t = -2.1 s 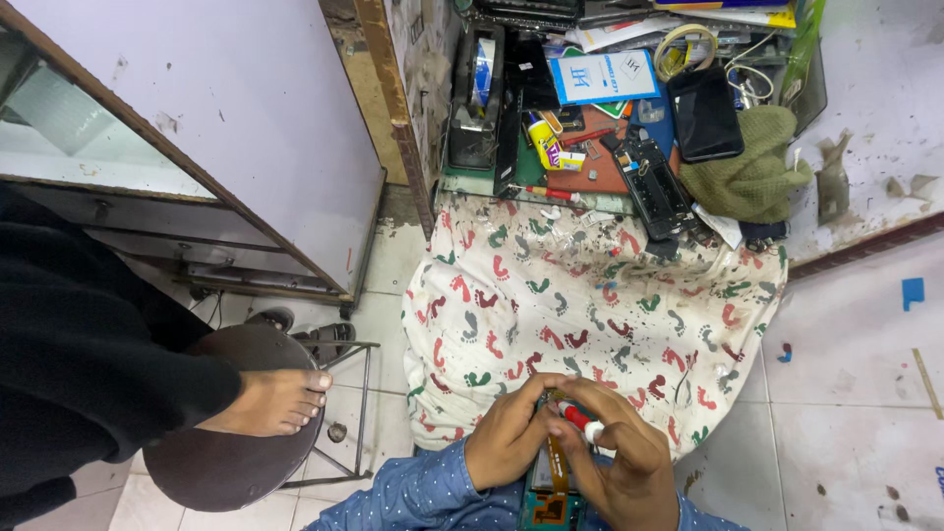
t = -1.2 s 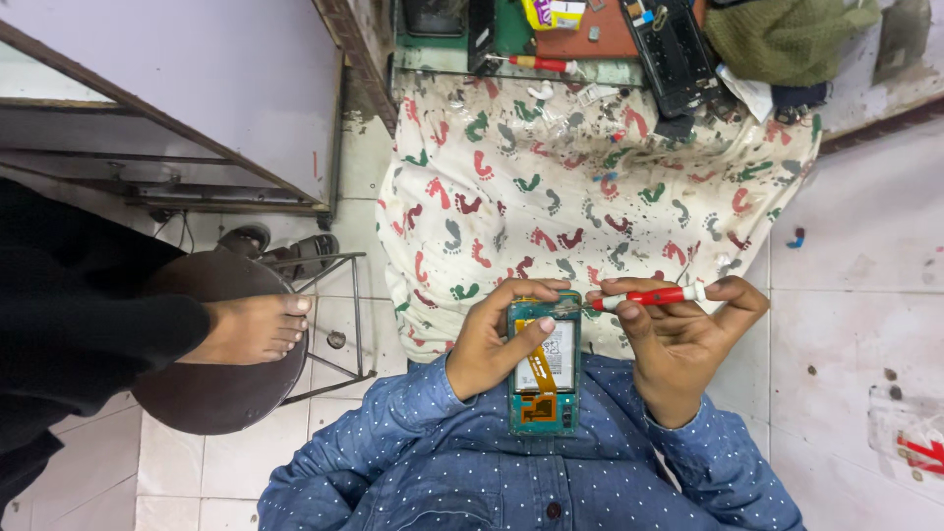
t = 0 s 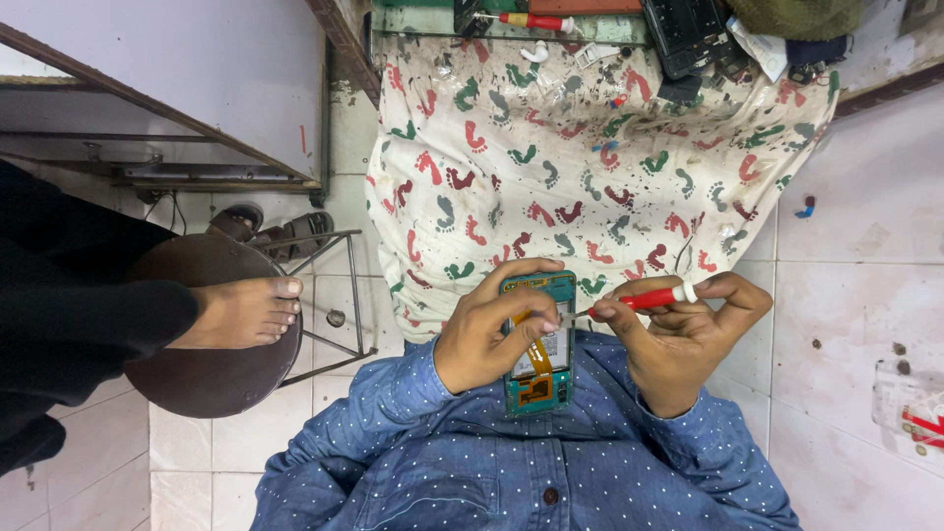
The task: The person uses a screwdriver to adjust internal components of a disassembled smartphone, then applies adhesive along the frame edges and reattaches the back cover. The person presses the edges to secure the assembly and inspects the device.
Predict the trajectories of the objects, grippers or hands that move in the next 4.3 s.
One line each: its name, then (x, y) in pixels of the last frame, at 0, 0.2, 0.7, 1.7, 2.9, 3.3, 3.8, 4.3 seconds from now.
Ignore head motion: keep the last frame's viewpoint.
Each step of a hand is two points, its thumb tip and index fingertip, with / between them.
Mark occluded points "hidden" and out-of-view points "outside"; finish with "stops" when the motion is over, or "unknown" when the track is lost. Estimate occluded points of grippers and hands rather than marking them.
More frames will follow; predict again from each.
teal opened smartphone: (538, 345) (541, 346) (544, 353) (544, 352) (540, 354) (541, 357) (543, 363) (540, 364)
red and white screwdriver: (640, 301) (638, 301) (638, 319) (637, 355) (664, 336) (663, 338) (638, 344) (639, 349)
left hand: (549, 323)/(548, 320) (548, 322)/(544, 316) (545, 321)/(539, 317) (537, 317)/(537, 316) (545, 331)/(542, 265) (545, 338)/(541, 273) (544, 334)/(541, 283) (539, 329)/(538, 286)
right hand: (616, 299)/(699, 288) (611, 301)/(697, 293) (602, 328)/(635, 309) (620, 356)/(711, 335) (633, 333)/(671, 320) (632, 339)/(654, 326) (611, 346)/(698, 365) (593, 339)/(706, 374)

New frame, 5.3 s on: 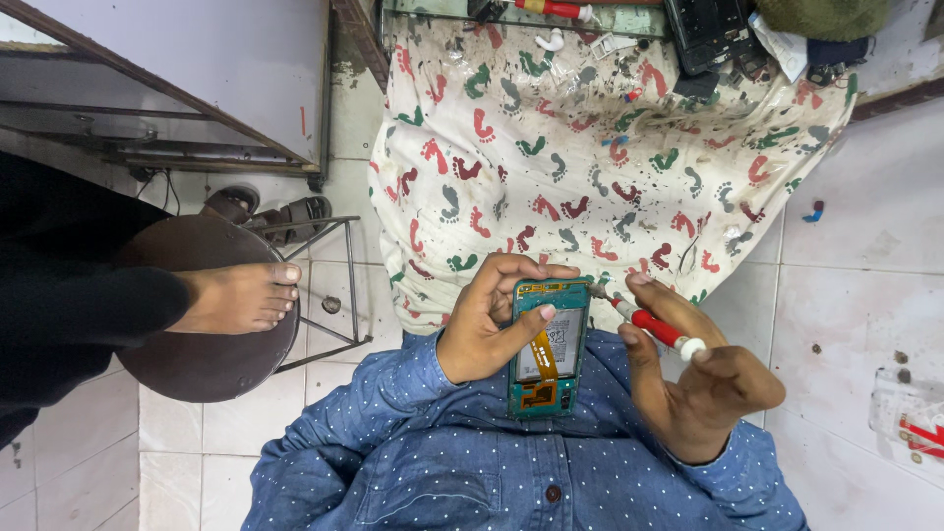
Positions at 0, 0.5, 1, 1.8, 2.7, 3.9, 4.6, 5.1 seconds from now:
red and white screwdriver: (652, 324) (676, 317) (661, 322) (670, 353) (660, 324) (654, 297) (637, 307) (636, 316)
left hand: (546, 311)/(541, 276) (564, 336)/(565, 305) (561, 328)/(562, 312) (559, 325)/(557, 314) (563, 311)/(561, 300) (548, 304)/(545, 225) (555, 310)/(553, 240) (557, 308)/(556, 246)
right hand: (624, 322)/(701, 350) (661, 320)/(717, 316) (643, 331)/(715, 316) (650, 346)/(737, 325) (626, 323)/(732, 328) (634, 303)/(724, 315) (612, 308)/(698, 321) (594, 311)/(691, 331)

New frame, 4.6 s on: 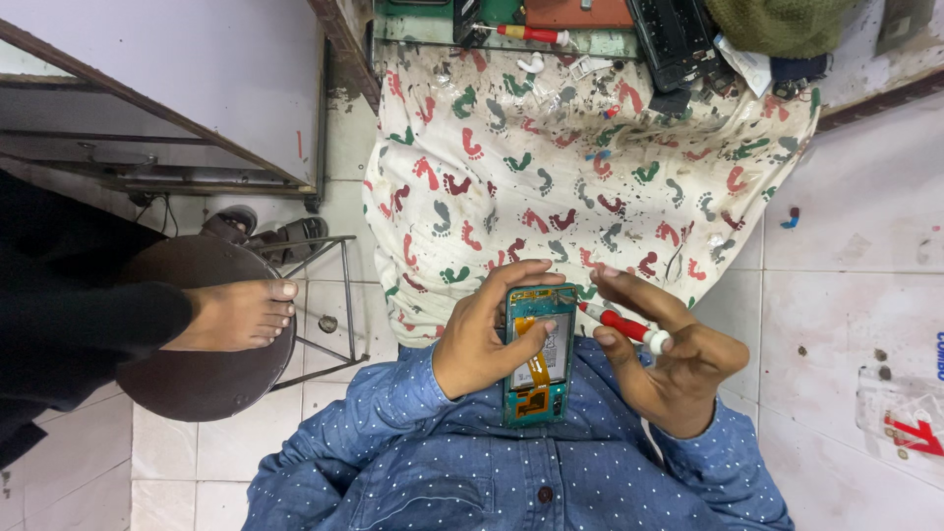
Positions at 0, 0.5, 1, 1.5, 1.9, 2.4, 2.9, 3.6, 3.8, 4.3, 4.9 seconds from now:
red and white screwdriver: (619, 324) (619, 332) (616, 329) (609, 336) (609, 327) (659, 316) (641, 320) (634, 363) (626, 366) (637, 349) (602, 346)
left hand: (545, 329)/(541, 263) (547, 327)/(544, 269) (544, 328)/(540, 277) (545, 329)/(540, 286) (543, 326)/(538, 284) (554, 336)/(556, 311) (546, 322)/(553, 315) (539, 309)/(546, 310) (539, 309)/(546, 310) (542, 316)/(560, 287) (535, 330)/(512, 233)
right hand: (597, 326)/(675, 336) (581, 329)/(669, 345) (587, 323)/(661, 335) (569, 325)/(666, 344) (576, 334)/(649, 340) (648, 319)/(728, 317) (625, 321)/(703, 323) (600, 363)/(614, 351) (599, 359)/(675, 372) (619, 352)/(691, 363) (573, 347)/(595, 326)

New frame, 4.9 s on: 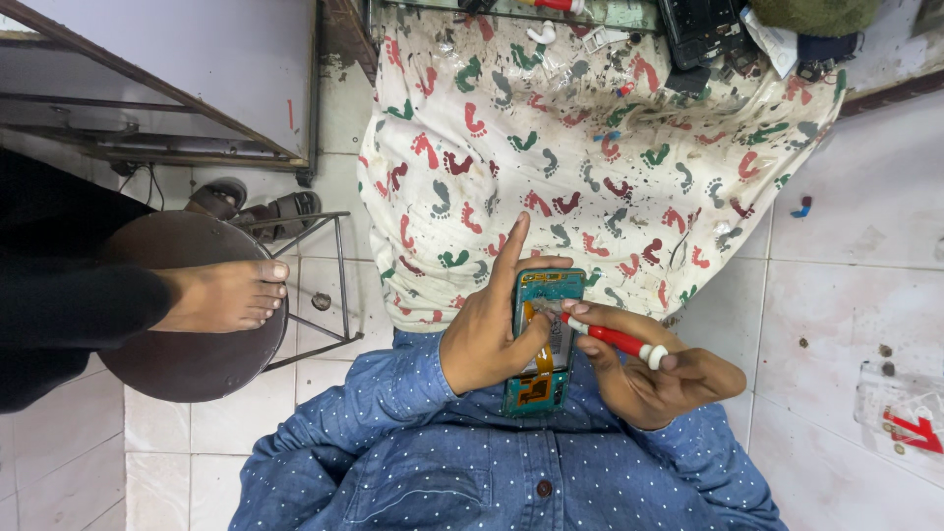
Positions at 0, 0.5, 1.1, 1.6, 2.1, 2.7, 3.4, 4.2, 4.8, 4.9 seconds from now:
red and white screwdriver: (608, 336) (581, 339) (577, 333) (567, 335) (567, 350) (568, 357) (571, 362) (582, 384) (685, 322) (714, 250)
left hand: (539, 318)/(518, 216) (539, 308)/(515, 213) (537, 305)/(518, 216) (543, 311)/(520, 215) (560, 317)/(527, 218) (559, 315)/(525, 209) (529, 316)/(539, 203) (542, 326)/(544, 217) (556, 305)/(550, 222) (552, 292)/(544, 216)
right hand: (578, 336)/(602, 315) (544, 333)/(595, 319) (544, 323)/(637, 333) (546, 331)/(602, 336) (530, 338)/(570, 318) (529, 341)/(597, 382) (554, 342)/(590, 345) (534, 339)/(595, 341) (631, 299)/(721, 296) (671, 240)/(748, 220)

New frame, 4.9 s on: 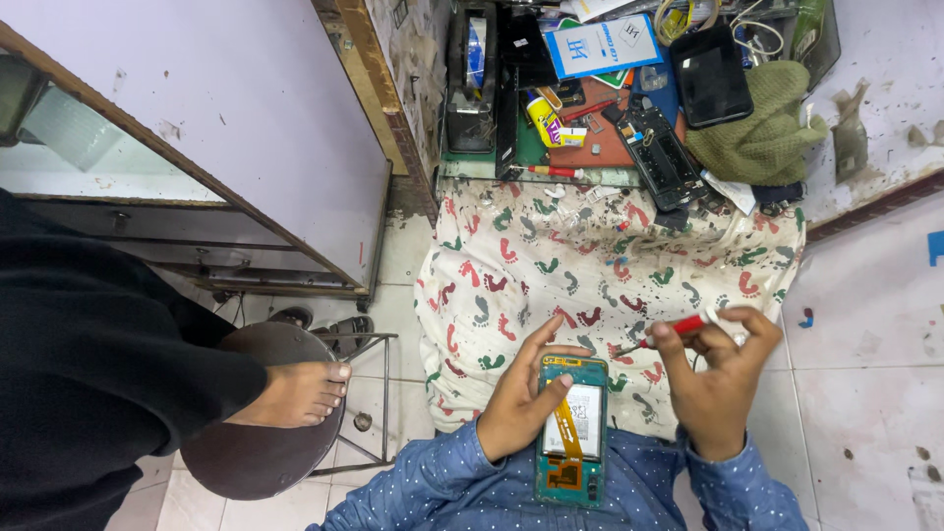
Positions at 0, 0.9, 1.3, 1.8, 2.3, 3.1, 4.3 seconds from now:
teal opened smartphone: (571, 429) (544, 386) (560, 373) (552, 374) (539, 364) (543, 356) (470, 375)
red and white screwdriver: (679, 327) (611, 352) (584, 362) stops
left hand: (569, 378)/(559, 316) (536, 332)/(542, 300) (496, 321)/(565, 309) (530, 345)/(552, 347) (510, 342)/(526, 335) (552, 338)/(563, 333) (475, 400)/(476, 390)
right hand: (660, 332)/(715, 313) (580, 391)/(565, 366) (598, 380)/(601, 361) (571, 399)/(579, 368) (578, 380)/(568, 368) (589, 368)/(585, 369) (586, 342)/(575, 331)

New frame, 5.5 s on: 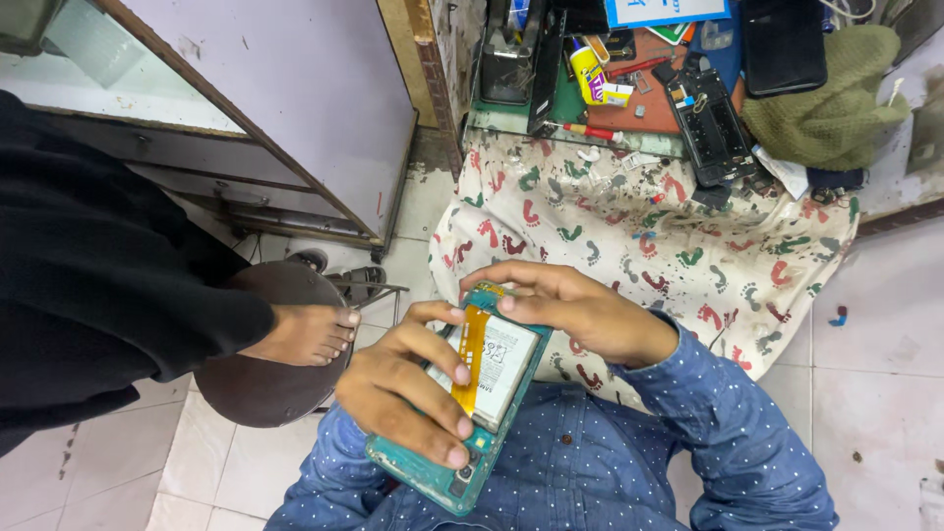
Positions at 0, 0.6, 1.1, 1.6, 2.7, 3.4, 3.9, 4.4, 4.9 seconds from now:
teal opened smartphone: (465, 395) (453, 313) (438, 323) (432, 318) (482, 335) (490, 342) (512, 359) (535, 380) (526, 370)
yellow glue tube with blue nozzle: (592, 78) (592, 78) (592, 78) (592, 78) (585, 106) (663, 314) (589, 358) (614, 354) (598, 368)
left hand: (453, 465)/(450, 456) (366, 279)/(460, 221) (335, 298)/(434, 236) (327, 293)/(430, 233) (410, 282)/(507, 275) (422, 288)/(518, 285) (447, 310)/(545, 306) (468, 312)/(561, 303) (542, 353)/(545, 340)
right hand: (508, 298)/(470, 289) (521, 351)/(530, 315) (551, 296)/(546, 264) (562, 308)/(533, 263) (600, 143)/(607, 116) (730, 335)/(702, 331) (604, 384)/(626, 343) (622, 370)/(647, 337) (619, 387)/(623, 365)

